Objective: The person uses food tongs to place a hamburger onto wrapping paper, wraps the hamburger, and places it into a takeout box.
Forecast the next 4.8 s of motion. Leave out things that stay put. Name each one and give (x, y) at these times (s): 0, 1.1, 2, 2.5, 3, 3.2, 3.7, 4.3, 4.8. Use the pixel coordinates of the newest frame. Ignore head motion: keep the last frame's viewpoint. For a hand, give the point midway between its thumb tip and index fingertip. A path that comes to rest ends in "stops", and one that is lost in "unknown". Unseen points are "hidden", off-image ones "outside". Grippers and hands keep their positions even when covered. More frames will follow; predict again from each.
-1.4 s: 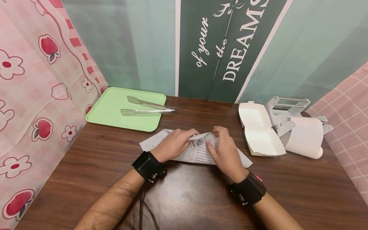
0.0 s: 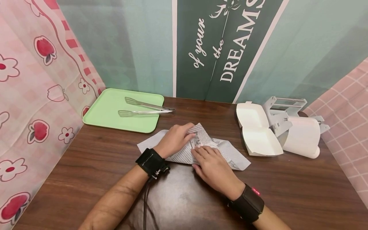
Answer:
left hand: (200, 132) (193, 139) (194, 137) (192, 140) (171, 133) (163, 132) (153, 138) (149, 142) (152, 146)

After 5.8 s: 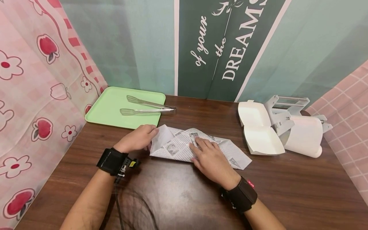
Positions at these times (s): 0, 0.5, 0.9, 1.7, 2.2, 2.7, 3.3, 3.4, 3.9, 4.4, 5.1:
hamburger in newsprint-pattern wrapping paper: (194, 146) (194, 146) (195, 146) (194, 147) (195, 147) (196, 146) (198, 146) (198, 147) (199, 146) (199, 147) (202, 147)
left hand: (159, 135) (165, 130) (172, 126) (174, 127) (183, 129) (189, 129) (197, 127) (198, 128) (205, 129) (208, 131) (206, 139)
right hand: (194, 153) (194, 153) (194, 152) (194, 152) (194, 152) (194, 152) (196, 153) (196, 154) (204, 160) (206, 156) (216, 158)

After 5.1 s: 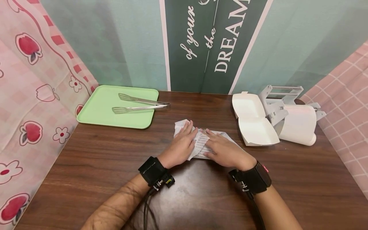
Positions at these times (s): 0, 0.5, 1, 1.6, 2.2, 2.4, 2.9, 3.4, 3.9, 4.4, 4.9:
right hand: (210, 153) (221, 135) (250, 156) (246, 162) (240, 155) (241, 153) (244, 148) (242, 144) (237, 133) (231, 128) (241, 128)

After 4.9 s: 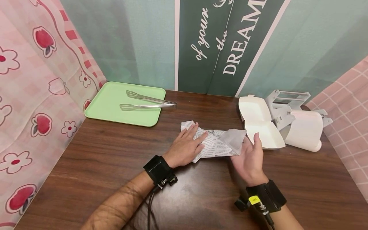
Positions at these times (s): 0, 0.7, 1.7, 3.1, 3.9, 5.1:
hamburger in newsprint-pattern wrapping paper: (202, 143) (202, 143) (201, 142) (195, 143) (193, 144) (191, 144)
right hand: (250, 130) (244, 128) (226, 129) (206, 134) (202, 136) (200, 137)

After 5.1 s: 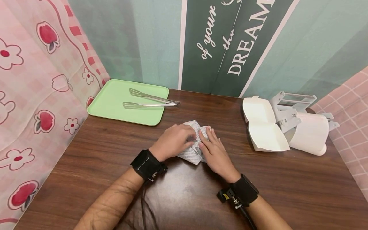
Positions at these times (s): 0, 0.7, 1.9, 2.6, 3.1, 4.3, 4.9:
right hand: (204, 138) (205, 138) (203, 140) (234, 132) (282, 115) (316, 111) (313, 112)

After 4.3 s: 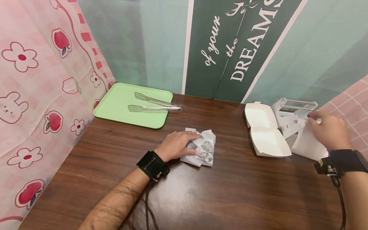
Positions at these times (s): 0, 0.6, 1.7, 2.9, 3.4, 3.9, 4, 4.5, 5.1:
right hand: (317, 117) (314, 117) (316, 121) (311, 121) (312, 121) (312, 120) (311, 119) (313, 118) (318, 117)

